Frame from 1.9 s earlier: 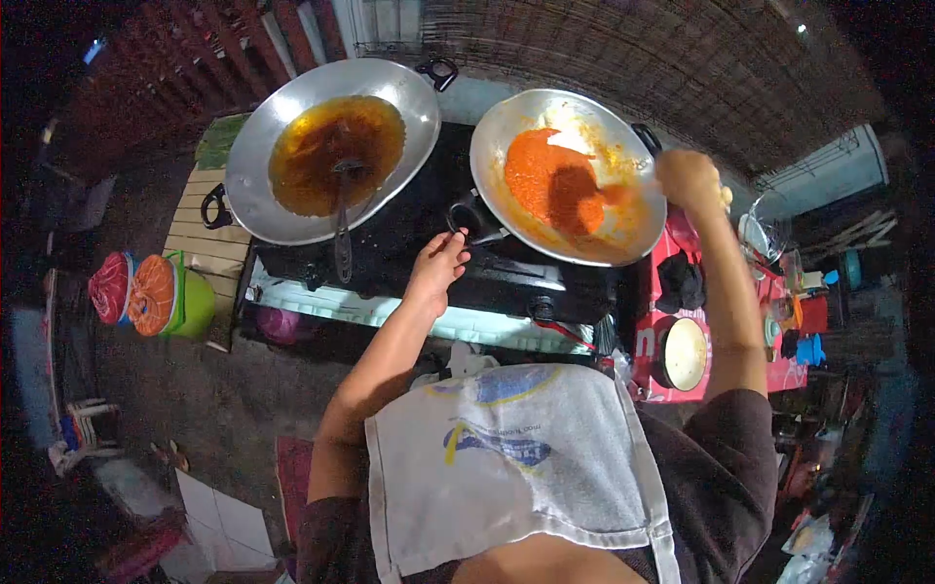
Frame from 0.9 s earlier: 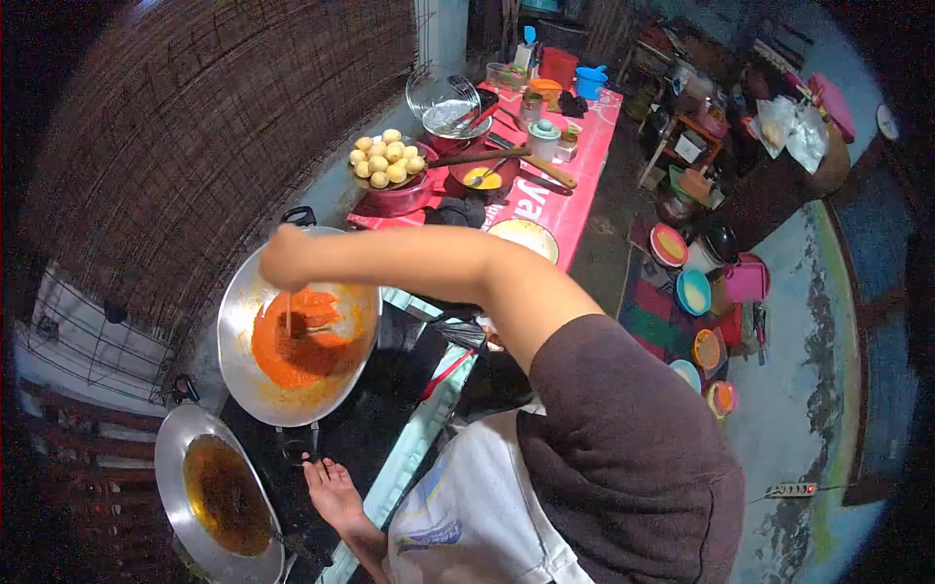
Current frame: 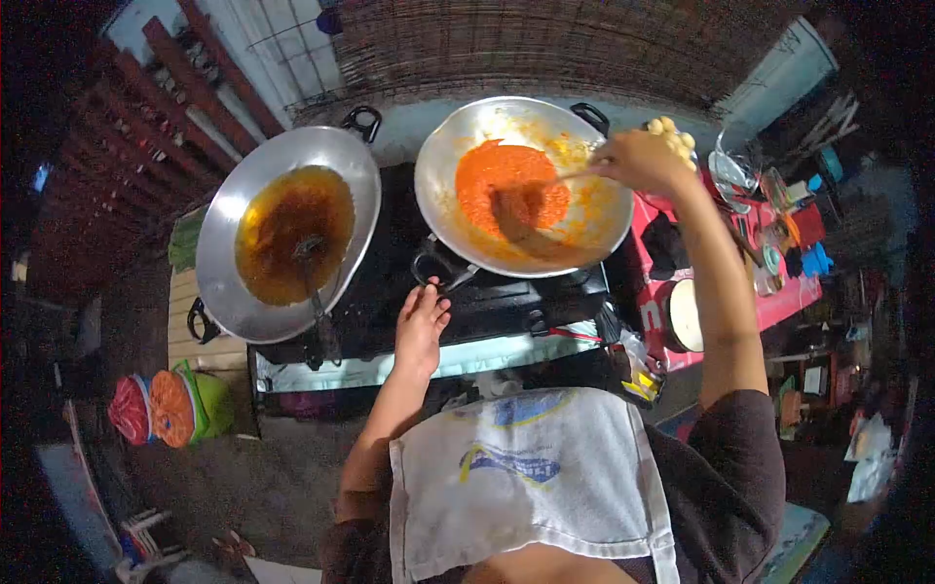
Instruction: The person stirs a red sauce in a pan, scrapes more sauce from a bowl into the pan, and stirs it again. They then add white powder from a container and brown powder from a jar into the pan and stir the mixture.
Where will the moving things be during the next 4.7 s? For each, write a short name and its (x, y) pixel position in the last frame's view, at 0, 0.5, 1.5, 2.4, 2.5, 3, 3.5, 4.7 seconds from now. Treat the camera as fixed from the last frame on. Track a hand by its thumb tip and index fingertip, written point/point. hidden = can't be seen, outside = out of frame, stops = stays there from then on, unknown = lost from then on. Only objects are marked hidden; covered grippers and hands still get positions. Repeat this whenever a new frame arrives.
pink spatula: (562, 180) (505, 202) (557, 237) hidden hidden hidden hidden hidden
left hand: (430, 288)/(435, 283) (431, 286)/(437, 283) (432, 292)/(435, 290) (449, 551)/(451, 552) (451, 549)/(455, 548) outside outside outside
right hand: (596, 173)/(598, 168) (558, 210)/(549, 203) (600, 244)/(601, 235) (350, 525)/(334, 528) (327, 516)/(318, 514) (250, 544)/(246, 543) (217, 581)/(219, 581) outside

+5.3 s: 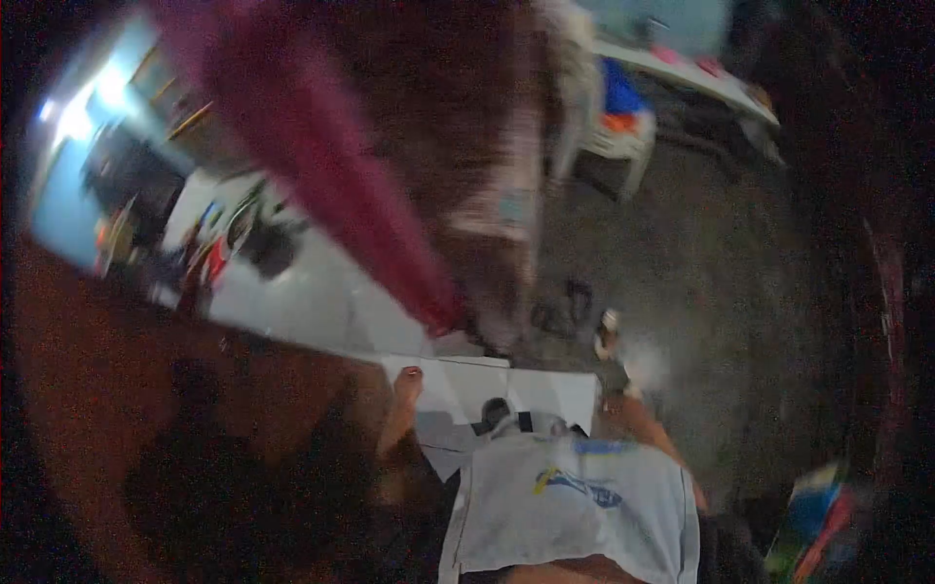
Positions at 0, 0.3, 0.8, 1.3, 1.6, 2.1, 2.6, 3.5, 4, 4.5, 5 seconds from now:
left hand: (417, 371)/(417, 374) (515, 404)/(510, 405) (676, 458)/(672, 453) (761, 583)/(761, 582) outside unknown
right hand: (605, 415)/(601, 407) (664, 498)/(669, 485) (705, 577)/(710, 571) unknown

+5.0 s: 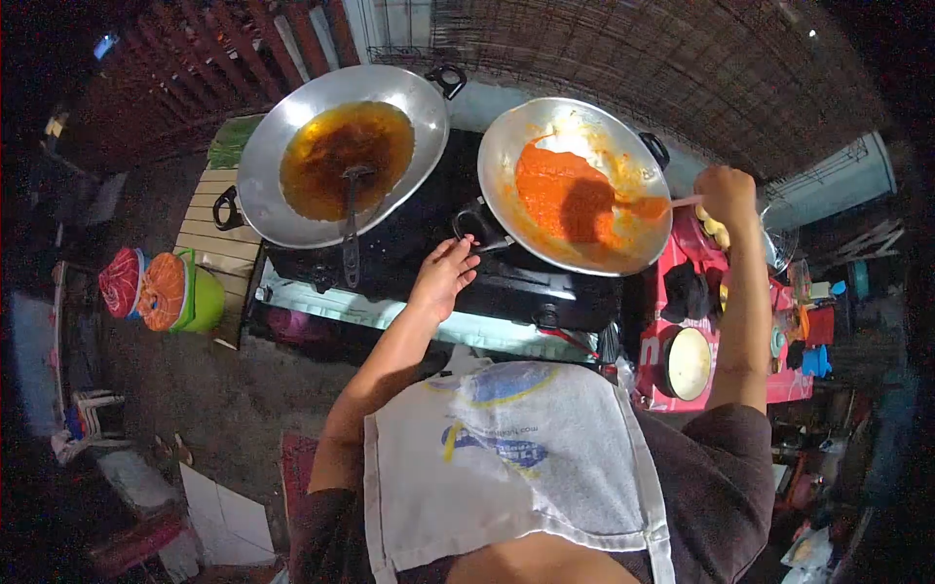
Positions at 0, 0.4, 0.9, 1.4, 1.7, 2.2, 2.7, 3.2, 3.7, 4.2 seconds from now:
pink spatula: (675, 203) (658, 221) (619, 194) (627, 210) (569, 181) (579, 197) (629, 244) (628, 215) (604, 165) (674, 212)
right hand: (697, 183)/(706, 188) (683, 189)/(688, 188) (652, 194)/(659, 180) (671, 205)/(671, 204) (618, 197)/(613, 190) (621, 217)/(616, 214) (655, 236)/(659, 240) (659, 200)/(656, 202) (661, 177)/(650, 168) (697, 196)/(702, 197)

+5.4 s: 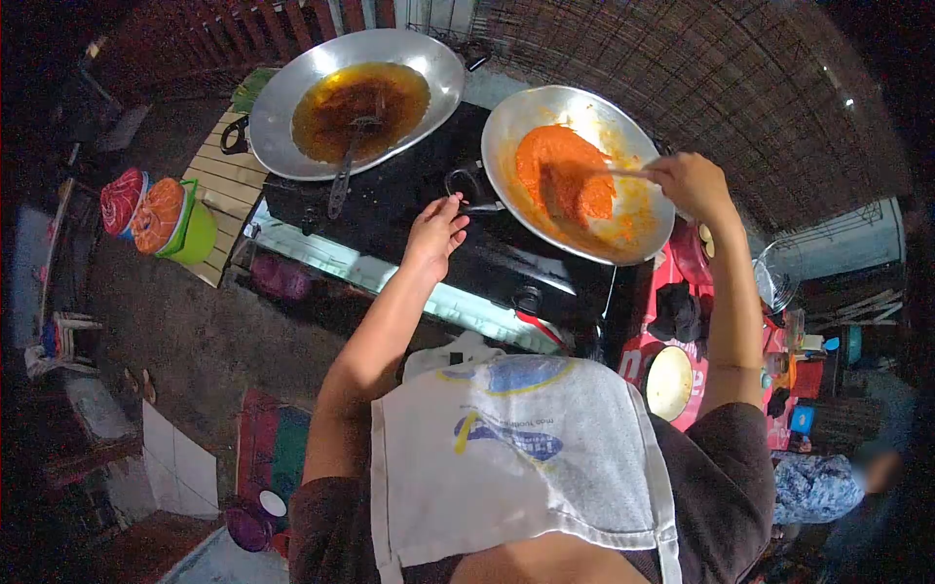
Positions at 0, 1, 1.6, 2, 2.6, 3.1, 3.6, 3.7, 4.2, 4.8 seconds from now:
pink spatula: (614, 172) (608, 181) (646, 212) (592, 185) (601, 180) (582, 206) (569, 233) (565, 234) (558, 234) (564, 245)
left hand: (455, 198)/(460, 198) (457, 197)/(459, 203) (456, 196)/(456, 204) (457, 196)/(455, 206) (456, 199)/(460, 203) (575, 258)/(584, 270) (558, 278)/(562, 287) (556, 282)/(557, 289) (547, 284)/(551, 287) (553, 294)/(554, 298)
right hand: (647, 176)/(646, 174) (644, 197)/(645, 198) (679, 198)/(683, 201) (635, 180)/(640, 183) (637, 195)/(641, 200) (590, 284)/(606, 254) (606, 258)/(609, 233) (606, 233)/(605, 208) (590, 211)/(586, 193) (687, 535)/outside

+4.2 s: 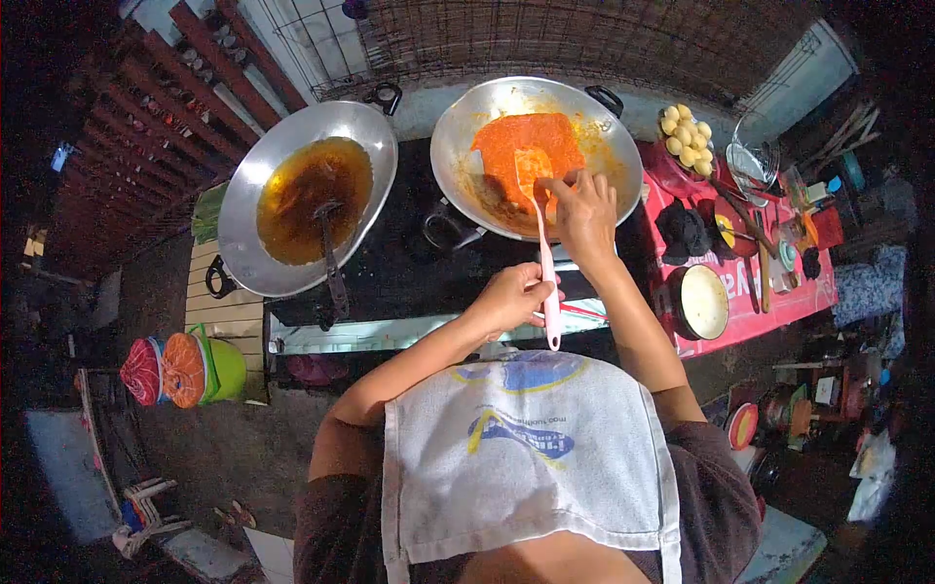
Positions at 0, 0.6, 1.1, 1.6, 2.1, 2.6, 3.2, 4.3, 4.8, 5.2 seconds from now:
pink spatula: (542, 234) (552, 242) (554, 244) (556, 245) (553, 244) (556, 243) (568, 228) (550, 214) (550, 220) (547, 229)
left hand: (553, 284)/(559, 282) (562, 290)/(566, 291) (563, 294)/(569, 295) (564, 297)/(567, 300) (563, 300)/(567, 297) (564, 300)/(569, 300) (580, 279)/(588, 278) (579, 258)/(588, 255) (571, 268)/(580, 270) (568, 278)/(572, 277)
right hand: (560, 200)/(549, 186) (699, 513)/(658, 567) (601, 276)/(593, 258) (599, 262)/(587, 239) (585, 211)/(567, 189) (644, 337)/(599, 339) (611, 293)/(601, 266) (585, 274)/(584, 234) (583, 279)/(575, 242) (582, 216)/(553, 191)

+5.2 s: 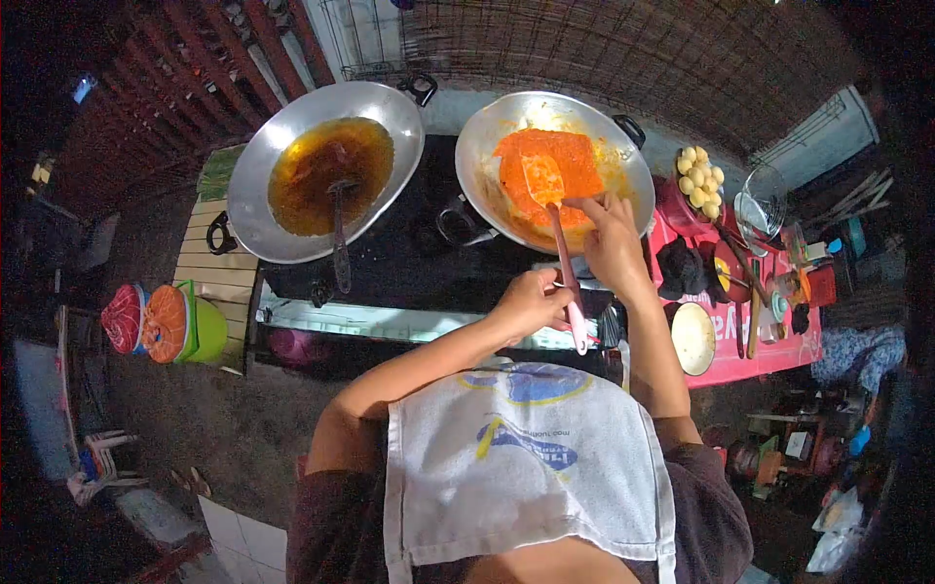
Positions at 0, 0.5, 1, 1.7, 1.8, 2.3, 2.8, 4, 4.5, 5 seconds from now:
pink spatula: (560, 241) (560, 246) (581, 245) (645, 205) (661, 198) (639, 145) (591, 155) (562, 184) (599, 182) (655, 252)
left hand: (573, 291)/(576, 291) (570, 299)/(573, 303) (590, 304)/(592, 304) (583, 283)/(585, 287) (547, 286)/(551, 291) (451, 235)/(450, 239) (451, 234)/(454, 238) (452, 236)/(450, 240) (453, 235)/(450, 235) (457, 265)/(450, 255)
right hand: (596, 234)/(574, 205) (582, 216)/(564, 200) (687, 492)/(663, 520) (677, 241)/(670, 223) (685, 214)/(685, 213) (661, 150)/(659, 144) (631, 156)/(629, 155) (593, 180)/(596, 176) (626, 186)/(629, 188) (655, 335)/(658, 330)

